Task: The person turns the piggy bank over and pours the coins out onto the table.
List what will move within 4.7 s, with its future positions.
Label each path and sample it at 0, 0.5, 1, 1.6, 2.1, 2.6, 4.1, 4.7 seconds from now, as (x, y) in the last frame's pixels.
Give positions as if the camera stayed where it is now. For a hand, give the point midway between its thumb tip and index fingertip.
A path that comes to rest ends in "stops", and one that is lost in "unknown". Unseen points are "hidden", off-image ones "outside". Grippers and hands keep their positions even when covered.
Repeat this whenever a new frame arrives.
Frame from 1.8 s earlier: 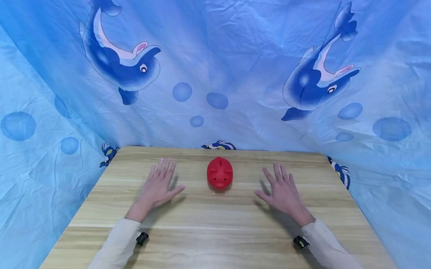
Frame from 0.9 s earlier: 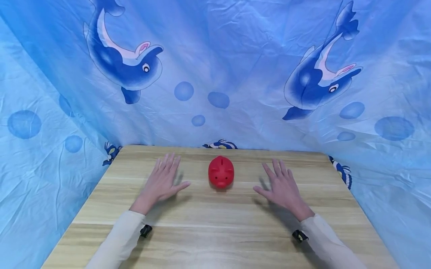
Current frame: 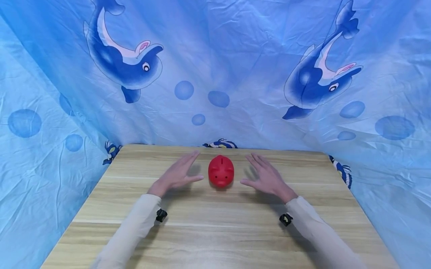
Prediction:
red piggy bank: (221, 171) (221, 171) (221, 170) (221, 171) (221, 170) (222, 166) (225, 157) (225, 156)
left hand: (197, 165) (205, 167) (209, 169) (213, 171) (213, 170) (213, 165) (214, 153) (215, 154)
right hand: (241, 169) (230, 170) (225, 170) (223, 171) (223, 170) (226, 167) (229, 155) (229, 153)

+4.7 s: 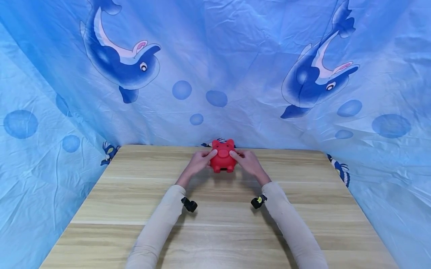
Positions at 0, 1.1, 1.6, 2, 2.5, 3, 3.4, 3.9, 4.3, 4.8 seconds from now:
left hand: (213, 154) (215, 154) (214, 153) (214, 153) (213, 152) (213, 154) (213, 153) (213, 154) (216, 156) (218, 163)

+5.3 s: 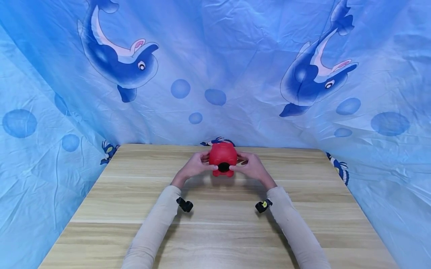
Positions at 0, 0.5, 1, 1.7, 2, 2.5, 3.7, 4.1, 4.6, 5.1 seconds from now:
right hand: (227, 161) (228, 159) (231, 155) (222, 165) stops

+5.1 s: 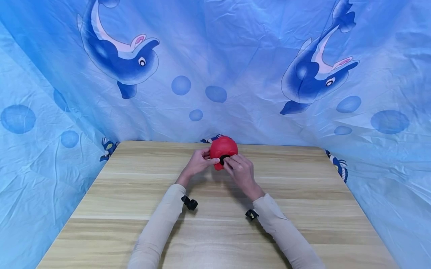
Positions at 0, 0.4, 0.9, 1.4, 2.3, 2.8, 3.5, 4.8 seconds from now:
round black piggy bank plug: (224, 159) (224, 160) (224, 160) (224, 161) (227, 162) (240, 154) (261, 152) (282, 161)
right hand: (220, 160) (220, 162) (220, 162) (220, 163) (226, 163) (239, 156) (259, 153) (281, 162)

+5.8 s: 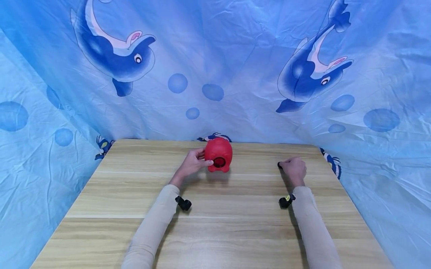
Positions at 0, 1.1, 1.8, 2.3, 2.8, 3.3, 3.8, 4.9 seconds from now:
right hand: (279, 166) (250, 156) (232, 150) stops

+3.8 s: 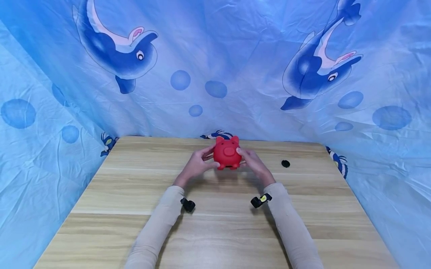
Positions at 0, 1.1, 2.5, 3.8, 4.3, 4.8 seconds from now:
red piggy bank: (228, 152) (229, 154) (228, 156) (226, 161) stops
left hand: (215, 154) (217, 152) (216, 155) (217, 162) stops
right hand: (231, 151) (233, 150) (232, 155) (230, 164) stops

